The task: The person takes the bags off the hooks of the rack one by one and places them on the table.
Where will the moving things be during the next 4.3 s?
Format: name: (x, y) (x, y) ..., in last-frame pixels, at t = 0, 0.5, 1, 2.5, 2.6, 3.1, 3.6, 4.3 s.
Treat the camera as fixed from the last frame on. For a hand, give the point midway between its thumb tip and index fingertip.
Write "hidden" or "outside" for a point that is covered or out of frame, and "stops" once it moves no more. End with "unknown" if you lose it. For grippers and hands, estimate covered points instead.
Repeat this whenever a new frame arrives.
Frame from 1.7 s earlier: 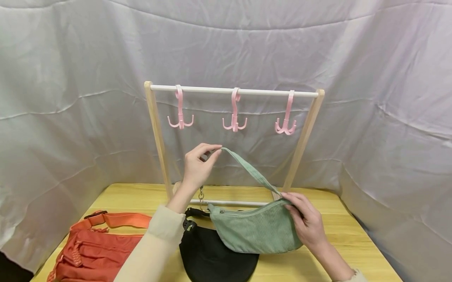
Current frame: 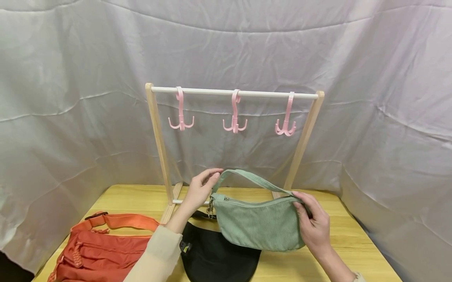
green corduroy shoulder bag: (260, 225) (261, 223) (263, 224) (269, 228) (270, 229) (279, 235) (287, 240) (302, 247)
left hand: (222, 172) (221, 176) (229, 186) (238, 197) (240, 197) (249, 204) (258, 211) (276, 217)
right hand: (295, 197) (299, 196) (301, 197) (306, 198) (308, 198) (314, 203) (319, 206) (331, 211)

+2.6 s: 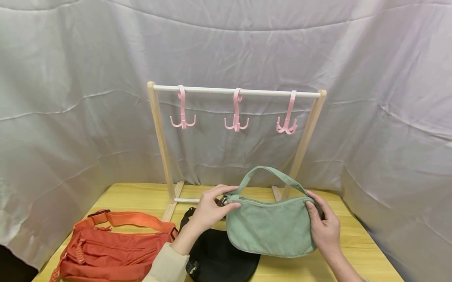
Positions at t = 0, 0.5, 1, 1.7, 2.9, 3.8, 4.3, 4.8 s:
green corduroy shoulder bag: (271, 228) (280, 234) (288, 239) (303, 246) (330, 252) (338, 251) (339, 252) (339, 255)
left hand: (241, 196) (250, 203) (260, 210) (277, 216) (301, 221) (303, 222) (302, 226) (301, 228)
right hand: (309, 198) (316, 202) (320, 205) (333, 211) (355, 217) (356, 216) (356, 220) (358, 223)

